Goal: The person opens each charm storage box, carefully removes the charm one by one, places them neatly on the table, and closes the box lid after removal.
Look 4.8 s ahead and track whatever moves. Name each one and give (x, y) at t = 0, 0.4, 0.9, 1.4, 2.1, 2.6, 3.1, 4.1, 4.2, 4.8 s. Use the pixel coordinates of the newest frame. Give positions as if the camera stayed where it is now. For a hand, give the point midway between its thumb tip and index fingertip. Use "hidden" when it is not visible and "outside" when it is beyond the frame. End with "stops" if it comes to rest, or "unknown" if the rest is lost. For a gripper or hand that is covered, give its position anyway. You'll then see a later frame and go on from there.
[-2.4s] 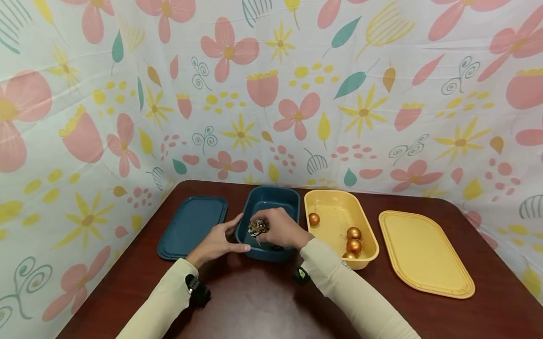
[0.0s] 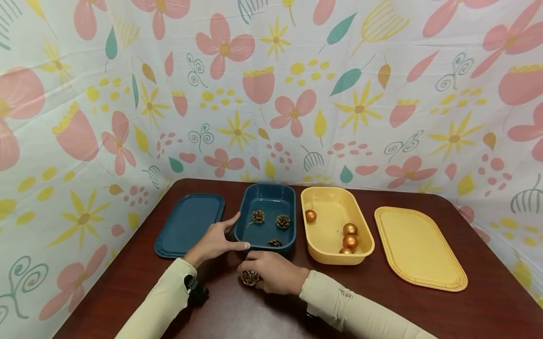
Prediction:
brown pine cone charm: (275, 243) (275, 243) (275, 243) (275, 243) (275, 243) (275, 243) (273, 239) (272, 238) (271, 236) (276, 232)
right hand: (255, 279) (254, 278) (256, 274) (260, 261) (276, 233) (279, 243) (281, 243) (278, 241) (277, 239) (281, 235)

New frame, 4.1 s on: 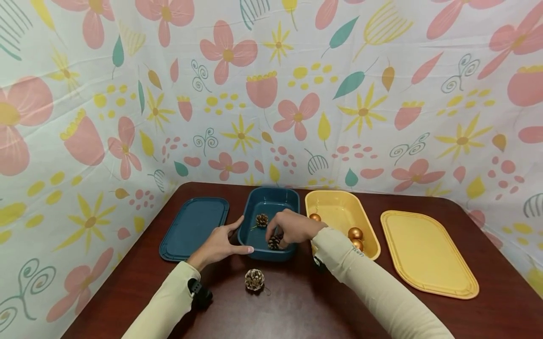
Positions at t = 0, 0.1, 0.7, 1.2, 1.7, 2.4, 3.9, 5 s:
brown pine cone charm: (275, 242) (274, 240) (279, 235) (278, 261) (279, 283) (275, 284) stops
right hand: (282, 245) (281, 243) (284, 239) (284, 264) (283, 285) (279, 287) (278, 285) (272, 231)

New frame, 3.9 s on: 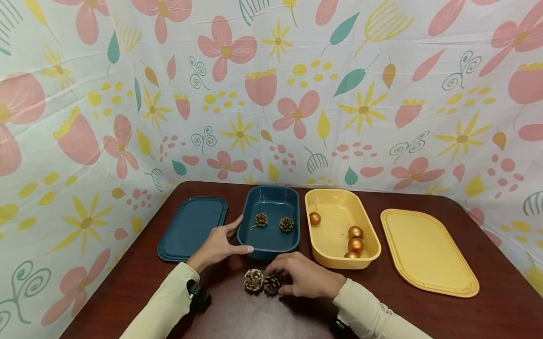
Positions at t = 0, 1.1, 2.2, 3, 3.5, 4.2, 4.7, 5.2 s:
brown pine cone charm: (261, 219) (261, 219) (261, 219) (257, 214) (260, 204) (270, 213) (276, 227) (286, 245)
right hand: (279, 284) (272, 230) (267, 213) (265, 220) (267, 213) (276, 217) (278, 233) (288, 247)

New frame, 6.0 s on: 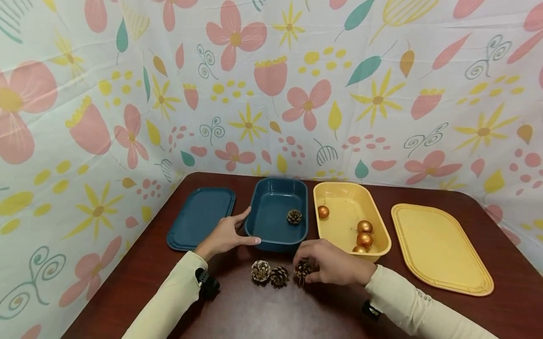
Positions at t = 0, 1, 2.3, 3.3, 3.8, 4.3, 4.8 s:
brown pine cone charm: (304, 269) (299, 279) stops
right hand: (307, 274) (302, 284) (301, 282) stops

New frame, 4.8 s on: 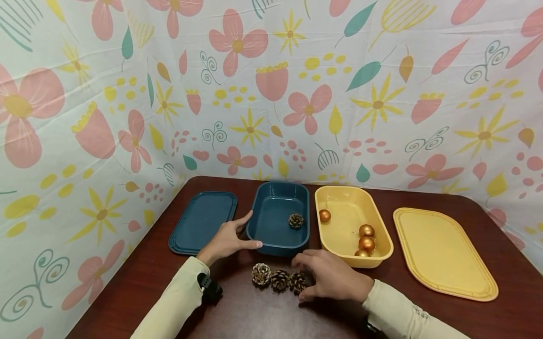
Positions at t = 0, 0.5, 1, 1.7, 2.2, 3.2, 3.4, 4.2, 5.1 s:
brown pine cone charm: (296, 220) (296, 220) (296, 220) (296, 220) (295, 222) (290, 217) (290, 217) (288, 212) (294, 230)
right hand: (304, 283) (302, 268) (299, 234) (300, 205) (300, 212) (300, 223) (300, 223) (295, 220) (297, 235)

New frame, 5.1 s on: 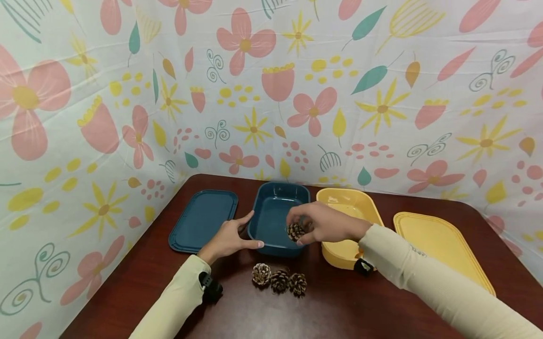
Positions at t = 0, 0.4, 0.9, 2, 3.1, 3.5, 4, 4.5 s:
brown pine cone charm: (297, 231) (305, 246) (322, 271) (317, 287) stops
right hand: (300, 236) (308, 251) (323, 276) (321, 292) stops

